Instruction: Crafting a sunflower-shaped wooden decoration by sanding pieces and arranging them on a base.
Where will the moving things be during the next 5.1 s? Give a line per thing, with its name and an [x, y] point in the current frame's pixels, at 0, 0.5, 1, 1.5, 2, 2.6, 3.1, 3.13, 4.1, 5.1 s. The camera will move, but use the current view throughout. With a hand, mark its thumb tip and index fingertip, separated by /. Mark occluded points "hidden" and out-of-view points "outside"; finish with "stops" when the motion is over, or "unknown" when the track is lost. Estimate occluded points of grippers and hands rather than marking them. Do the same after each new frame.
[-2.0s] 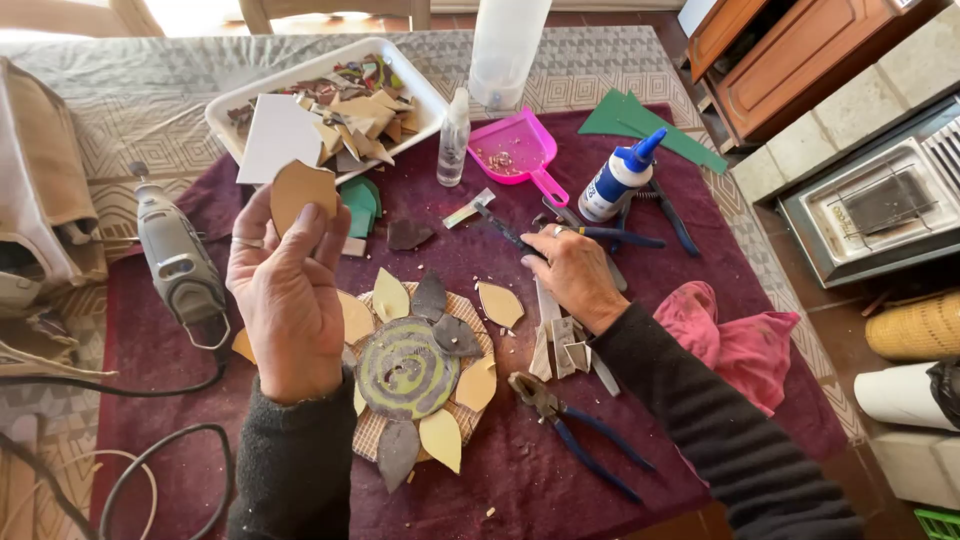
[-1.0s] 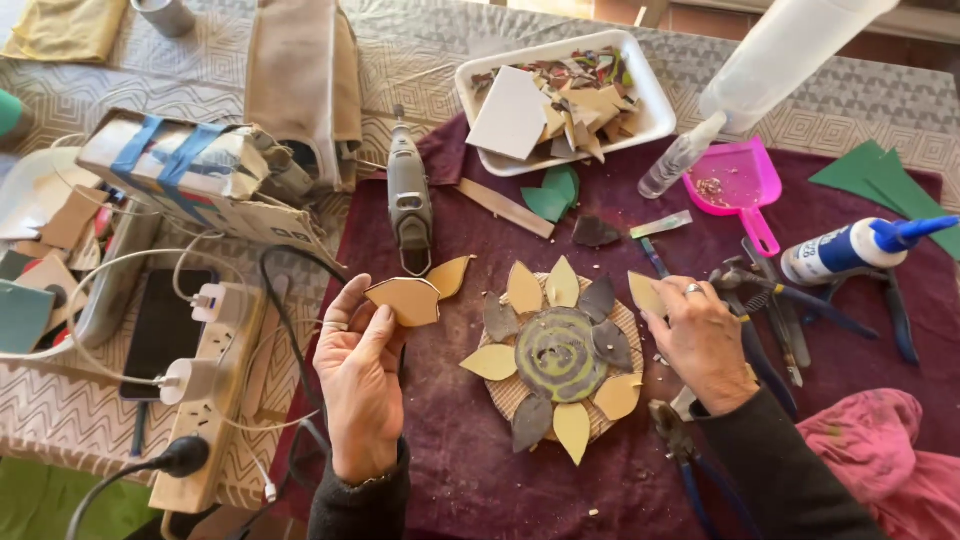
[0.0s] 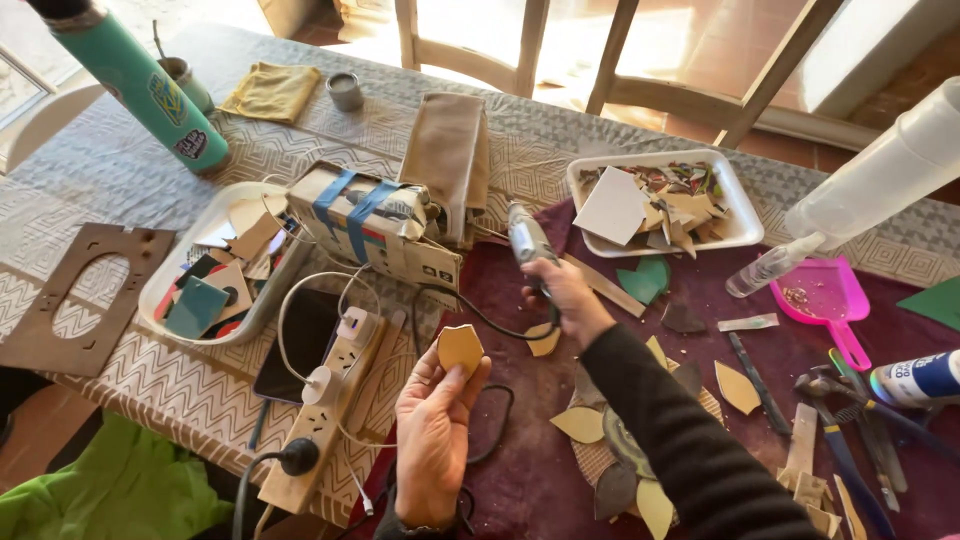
tan petal piece with marked outline: [459, 349] [467, 336] [478, 324] [514, 285] [496, 286] [497, 286] [500, 290] [501, 291] [504, 290] [496, 294]
gray rotary tool: [531, 249] [587, 320] [611, 342] [609, 342] [591, 348] [568, 357] [568, 362] stops
left hand: [455, 364]/[452, 338] [466, 351]/[459, 336] [479, 335]/[475, 319] [512, 295]/[510, 286] [495, 294]/[492, 285] stops
right hand: [528, 266]/[529, 264] [635, 336]/[575, 323] [643, 372]/[592, 368] [630, 375]/[599, 359] [604, 380]/[579, 368] [574, 399]/[573, 365] [572, 403]/[571, 365] [572, 402]/[571, 365] [578, 398]/[576, 368] [576, 406]/[573, 372]

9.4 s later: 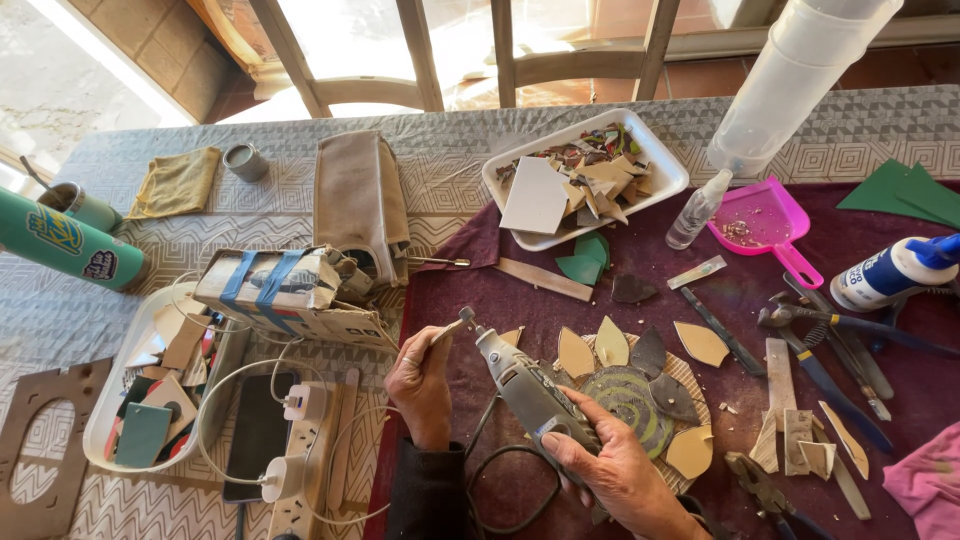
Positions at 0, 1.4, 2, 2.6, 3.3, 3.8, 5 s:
gray rotary tool: [531, 393] [542, 388] [529, 402] [530, 405] [525, 412] [535, 403] [522, 415]
left hand: [444, 338]/[440, 326] [446, 341]/[416, 333] [449, 343]/[414, 333] [448, 342]/[444, 332] stops
right hand: [549, 440]/[545, 395] [559, 432]/[558, 385] [548, 448]/[548, 399] [551, 453]/[552, 393] [546, 465]/[549, 404] [548, 457]/[555, 401] [543, 464]/[545, 400]

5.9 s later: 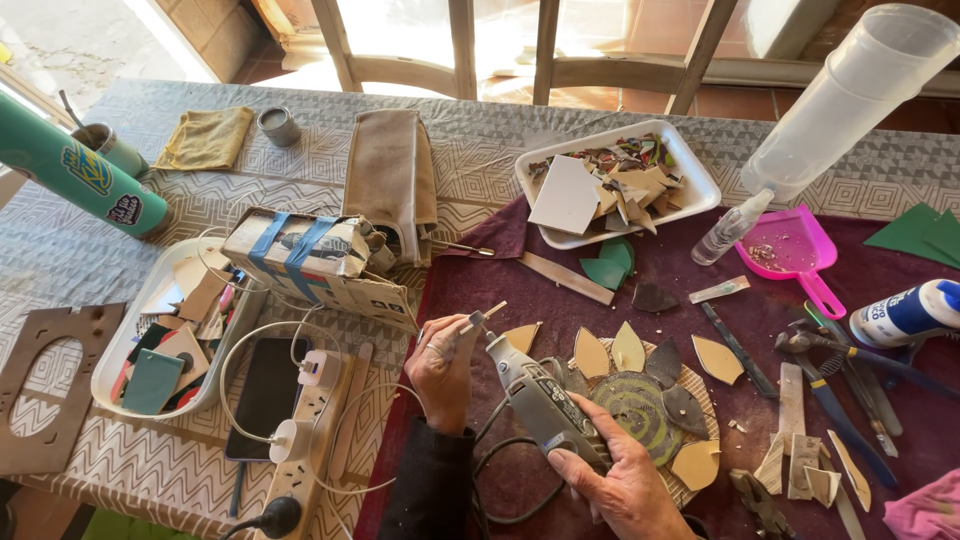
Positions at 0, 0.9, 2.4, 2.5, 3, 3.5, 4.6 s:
right hand: [552, 459]/[562, 396] [556, 462]/[560, 398] [571, 446]/[577, 389] stops

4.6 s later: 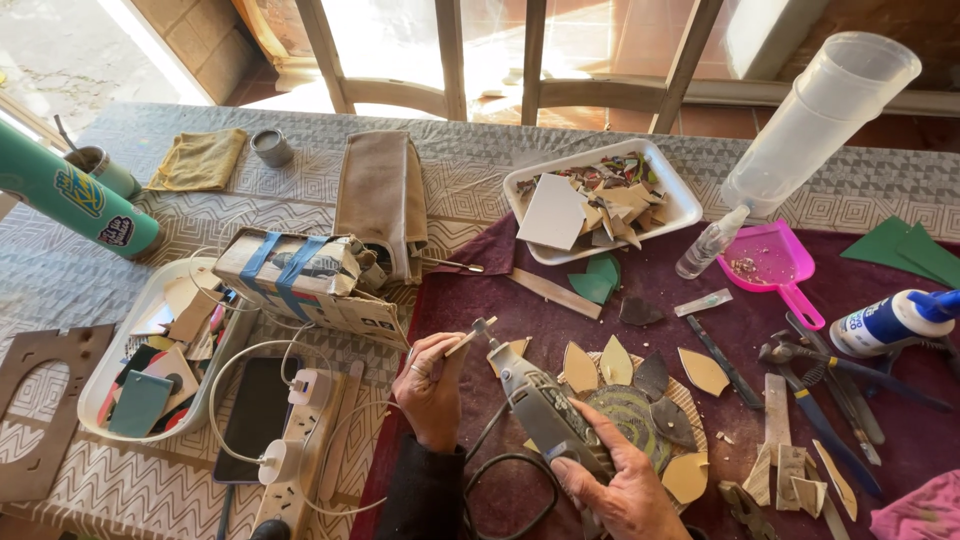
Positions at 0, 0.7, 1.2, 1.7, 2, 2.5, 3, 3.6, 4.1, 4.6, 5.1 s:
gray rotary tool: [545, 409] [533, 418] [533, 417] [535, 417] [552, 408] [542, 414] [525, 429] [525, 430] [522, 431] [528, 427] [565, 402]
right hand: [558, 465]/[568, 406] [556, 477]/[562, 418] [553, 478]/[558, 417] [557, 475]/[563, 416] [565, 463]/[573, 403] [559, 470]/[564, 408] [544, 484]/[547, 414] [547, 484]/[550, 417] [542, 488]/[546, 416] [547, 484]/[552, 420] [575, 455]/[585, 400]

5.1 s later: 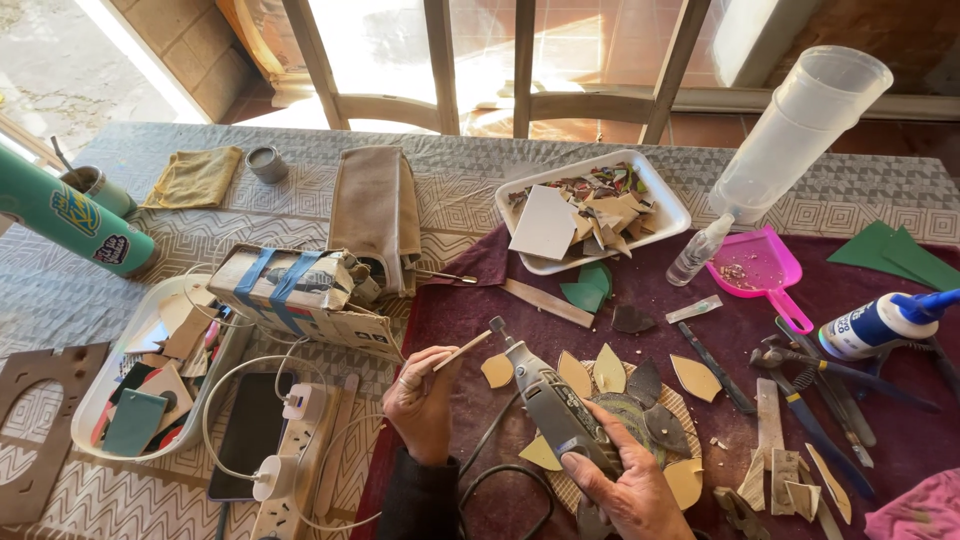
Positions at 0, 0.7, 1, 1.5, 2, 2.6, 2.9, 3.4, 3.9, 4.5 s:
gray rotary tool: [557, 408] [550, 413] [542, 418] [545, 414] [536, 422] [546, 415] [550, 412] [548, 414] [538, 421] [526, 434]
right hand: [566, 460]/[576, 406] [558, 459]/[568, 406] [555, 467]/[561, 408] [559, 468]/[566, 409] [550, 477]/[559, 417] [558, 469]/[566, 409] [561, 463]/[570, 407] [561, 465]/[568, 410] [549, 478]/[559, 416] [541, 490]/[548, 418]

